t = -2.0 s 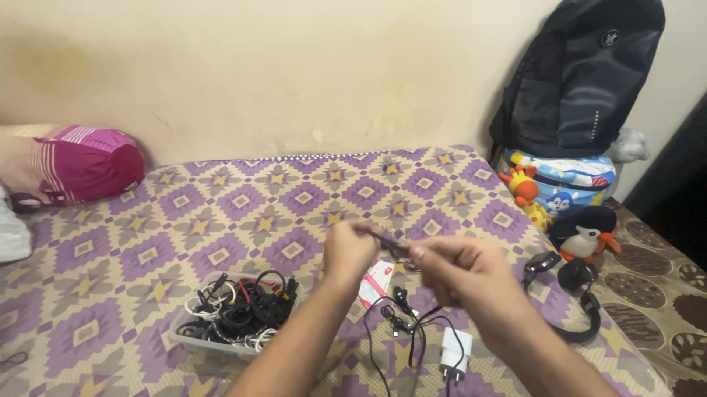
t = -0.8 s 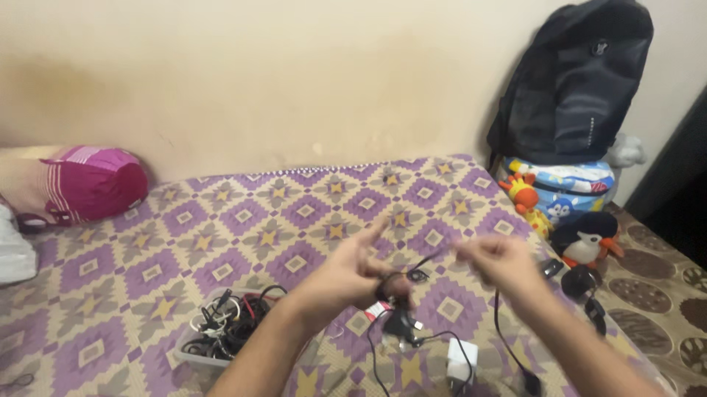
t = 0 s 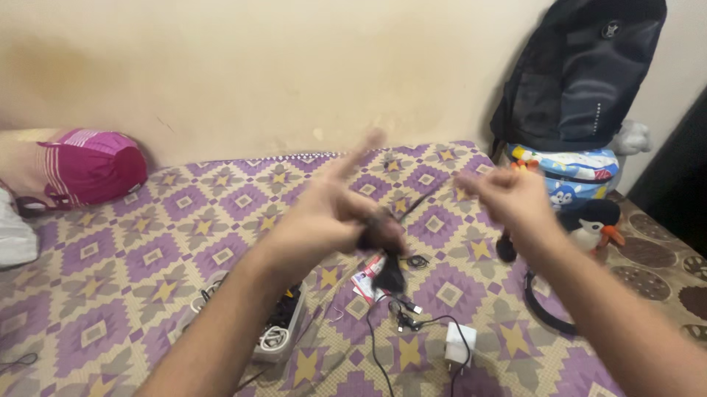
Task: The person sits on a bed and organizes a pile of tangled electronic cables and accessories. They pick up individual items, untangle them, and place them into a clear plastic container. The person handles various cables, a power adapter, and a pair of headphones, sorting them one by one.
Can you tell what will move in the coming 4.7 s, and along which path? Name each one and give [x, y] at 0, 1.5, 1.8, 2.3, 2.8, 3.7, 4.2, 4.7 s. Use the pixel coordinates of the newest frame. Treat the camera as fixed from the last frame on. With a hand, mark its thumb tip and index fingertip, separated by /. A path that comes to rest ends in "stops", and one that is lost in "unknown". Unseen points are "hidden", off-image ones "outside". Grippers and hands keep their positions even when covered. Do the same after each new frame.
black charger with cable: [386, 251] [434, 316] [418, 291] [380, 292] [239, 242] [186, 276] [216, 291] [216, 291]
long black USB cable: [373, 344] [373, 344] [373, 344] [373, 344] hidden hidden [381, 361] [410, 311]
left hand: [401, 235]/[353, 155] [452, 313]/[414, 222] [419, 281]/[409, 242] [375, 296]/[373, 273] [254, 261]/[245, 230] [199, 289]/[204, 270] [380, 370]/[382, 356] [347, 306]/[355, 300]
right hand: [459, 184]/[475, 203] [445, 302]/[432, 283] [426, 275]/[412, 258] [380, 306]/[380, 270] [270, 257]/[263, 231] [232, 268]/[219, 267] outside/[395, 391] [427, 296]/[425, 300]

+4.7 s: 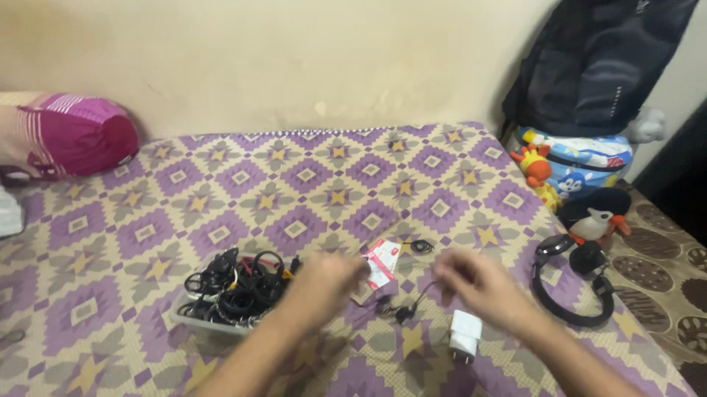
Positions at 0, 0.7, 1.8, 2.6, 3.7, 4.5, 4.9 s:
long black USB cable: [425, 289] [410, 189] [437, 248] [383, 272] [345, 201] [377, 173] [315, 158]
left hand: [354, 281]/[363, 275] [371, 209]/[378, 203] [412, 275]/[381, 176] [368, 284]/[359, 189] [331, 193]/[263, 138] [372, 175]/[295, 116] [315, 159]/[272, 117]
right hand: [439, 272]/[437, 277] [437, 183]/[421, 204] [474, 205]/[471, 226] [468, 171]/[473, 176] [453, 257]/[437, 260] [396, 206]/[383, 220] [396, 330]/[393, 339]

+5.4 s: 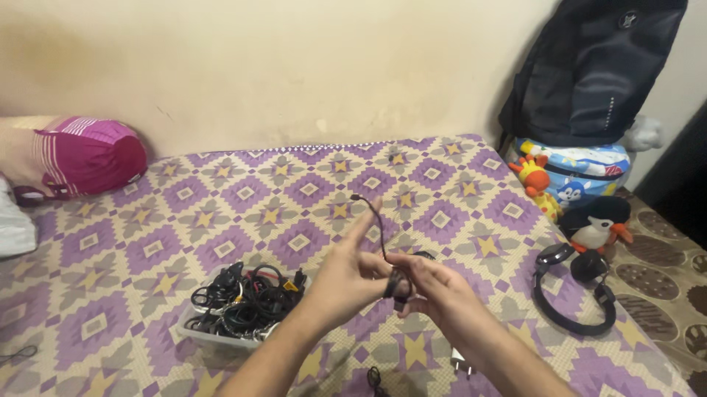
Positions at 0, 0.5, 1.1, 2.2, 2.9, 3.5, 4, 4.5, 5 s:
long black USB cable: [394, 282] [381, 265] [360, 237] [406, 288] [354, 258] [253, 236] [262, 276] hidden hidden
left hand: [399, 285]/[373, 198] [367, 270]/[319, 201] [366, 226]/[349, 212] [408, 289]/[397, 270] [351, 267]/[344, 259] [250, 240]/[252, 226] [252, 273]/[257, 270] [241, 245]/[244, 239] [374, 256]/[364, 252]
right hand: [417, 263]/[390, 263] [402, 237]/[391, 257] [405, 303]/[385, 312] [418, 267]/[418, 263] [362, 260]/[359, 241] [256, 237]/[255, 227] [268, 276]/[268, 271] [367, 251]/[368, 250] [417, 272]/[417, 265]

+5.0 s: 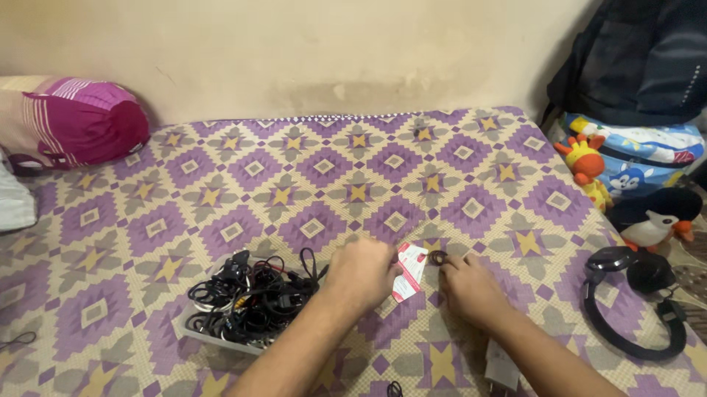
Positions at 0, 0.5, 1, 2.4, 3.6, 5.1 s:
thin black wire: [437, 258] [416, 311] [425, 339] [544, 296] [461, 260] [410, 233]
left hand: [399, 270]/[387, 264] [412, 312]/[416, 290] [431, 329]/[425, 322] [337, 309]/[340, 298] [423, 201]/[421, 204] [384, 201]/[373, 168]
right hand: [445, 281]/[445, 273] [426, 308]/[422, 284] [439, 328]/[431, 304] [613, 254]/[602, 262] [436, 205]/[423, 199] [447, 281]/[427, 305]

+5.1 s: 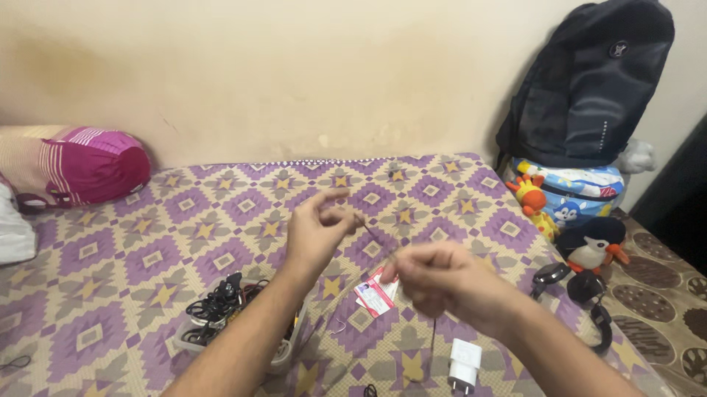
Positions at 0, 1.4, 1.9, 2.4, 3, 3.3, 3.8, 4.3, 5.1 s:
thin black wire: [378, 238] [374, 233] [409, 319] [384, 280] [387, 268] [385, 268] [382, 283] [380, 292] [376, 298]
left hand: [357, 214]/[349, 189] [373, 220]/[320, 194] [408, 331]/[365, 248] [394, 277]/[373, 237] [391, 265]/[381, 255] [387, 264]/[384, 258] [379, 288]/[377, 280] [375, 298]/[375, 287] [382, 300]/[397, 278]
right hand: [401, 265]/[388, 286] [411, 277]/[393, 287] [435, 239]/[433, 253] [404, 321]/[404, 344] [388, 295]/[386, 280] [386, 288]/[388, 273] [387, 292]/[386, 280] [383, 300]/[386, 295] [385, 301]/[374, 276]

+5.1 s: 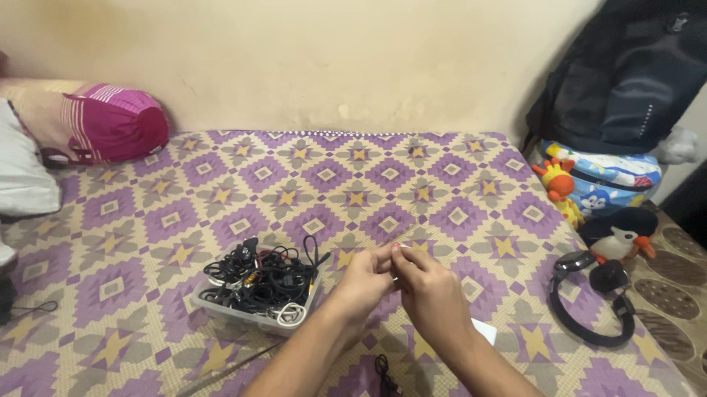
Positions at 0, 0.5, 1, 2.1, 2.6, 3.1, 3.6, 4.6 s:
thin black wire: [394, 271] [321, 251] [298, 268] hidden hidden hidden hidden hidden
short black USB cable: [386, 375] [386, 375] hidden [389, 342] [428, 304] [418, 306] [416, 300] [400, 297]
left hand: [399, 274]/[417, 253] [313, 244]/[320, 238] [289, 269]/[286, 268] [395, 315]/[386, 311] [414, 299]/[410, 294] [411, 313]/[419, 318] [409, 300]/[410, 279] [381, 284]/[378, 266]
right hand: [403, 274]/[393, 249] [328, 246]/[325, 242] [300, 277]/[300, 270] [387, 327]/[386, 318] [426, 289]/[429, 288] [431, 299]/[428, 297] [418, 288]/[420, 285] [392, 313]/[388, 295]

